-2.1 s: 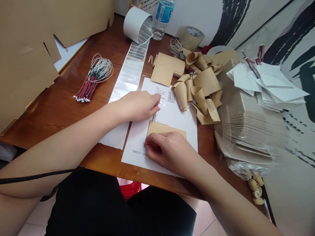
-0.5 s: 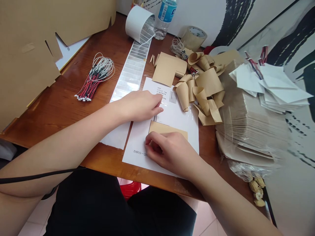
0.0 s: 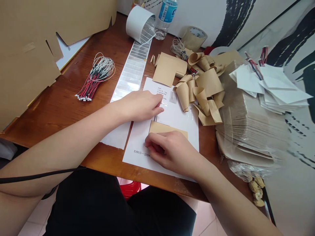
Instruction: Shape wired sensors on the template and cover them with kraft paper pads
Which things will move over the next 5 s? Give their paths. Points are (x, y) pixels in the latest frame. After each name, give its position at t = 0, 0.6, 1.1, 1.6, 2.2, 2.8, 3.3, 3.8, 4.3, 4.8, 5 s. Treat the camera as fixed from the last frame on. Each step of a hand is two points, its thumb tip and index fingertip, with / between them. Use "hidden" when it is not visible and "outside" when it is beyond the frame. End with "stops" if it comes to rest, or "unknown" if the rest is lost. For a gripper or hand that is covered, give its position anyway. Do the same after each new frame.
right hand: (154, 148)/(151, 151) (154, 148)/(151, 150) (154, 149)/(151, 151) (154, 148)/(152, 149) (154, 149)/(151, 151) (154, 148)/(151, 151) (154, 149)/(151, 150) (153, 148)/(151, 150) (154, 147)/(150, 148) (149, 143)/(151, 147) (150, 141)/(151, 145)

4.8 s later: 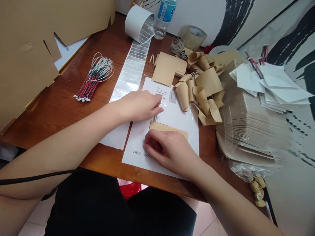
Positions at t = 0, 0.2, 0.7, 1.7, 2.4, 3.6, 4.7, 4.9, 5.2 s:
left hand: (160, 109)/(154, 107) (160, 109)/(154, 107) (161, 109)/(154, 107) (163, 112)/(154, 109) stops

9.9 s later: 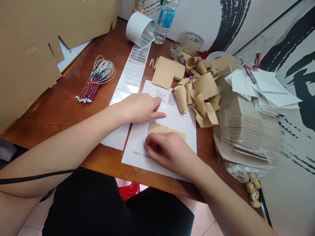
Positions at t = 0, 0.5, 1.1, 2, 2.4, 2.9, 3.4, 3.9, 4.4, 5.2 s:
left hand: (163, 115)/(152, 112) (163, 115)/(151, 113) (164, 115)/(152, 113) (159, 117)/(153, 114) (161, 117)/(154, 113) (160, 117)/(154, 112) (160, 117)/(154, 112) (160, 115)/(154, 113) (148, 142)/(148, 144) (149, 142)/(147, 145)

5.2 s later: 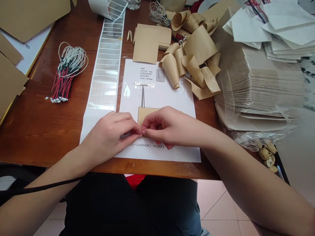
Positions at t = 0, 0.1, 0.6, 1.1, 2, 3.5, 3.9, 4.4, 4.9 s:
left hand: (138, 131)/(136, 135) (137, 131)/(136, 135) (138, 130)/(137, 135) (137, 130)/(136, 135) (138, 133)/(137, 134) (134, 137)/(136, 138) (134, 141)/(135, 141) (134, 142)/(136, 143) (133, 139)/(141, 135)
right hand: (146, 135)/(145, 140) (147, 135)/(146, 139) (150, 135)/(148, 141) (150, 134)/(149, 140) (148, 135)/(153, 139) (149, 138)/(149, 139) (150, 137)/(149, 137) (156, 135)/(157, 135) (157, 134)/(162, 134)

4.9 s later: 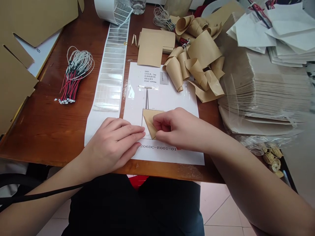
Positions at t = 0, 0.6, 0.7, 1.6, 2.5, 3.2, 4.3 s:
kraft paper pad backing sheet: (152, 121) (155, 122) (155, 123) (154, 127) (175, 127) (180, 126) (184, 123)
left hand: (137, 140)/(145, 137) (137, 138)/(143, 138) (137, 138)/(142, 138) (139, 125)/(145, 119) (141, 129)/(143, 120) (135, 122)/(140, 120) (175, 124)/(172, 128)
right hand: (161, 136)/(166, 136) (163, 139)/(169, 136) (163, 139)/(168, 137) (152, 121)/(157, 127) (186, 124)/(188, 132) (192, 124)/(195, 132) (185, 137)/(174, 136)

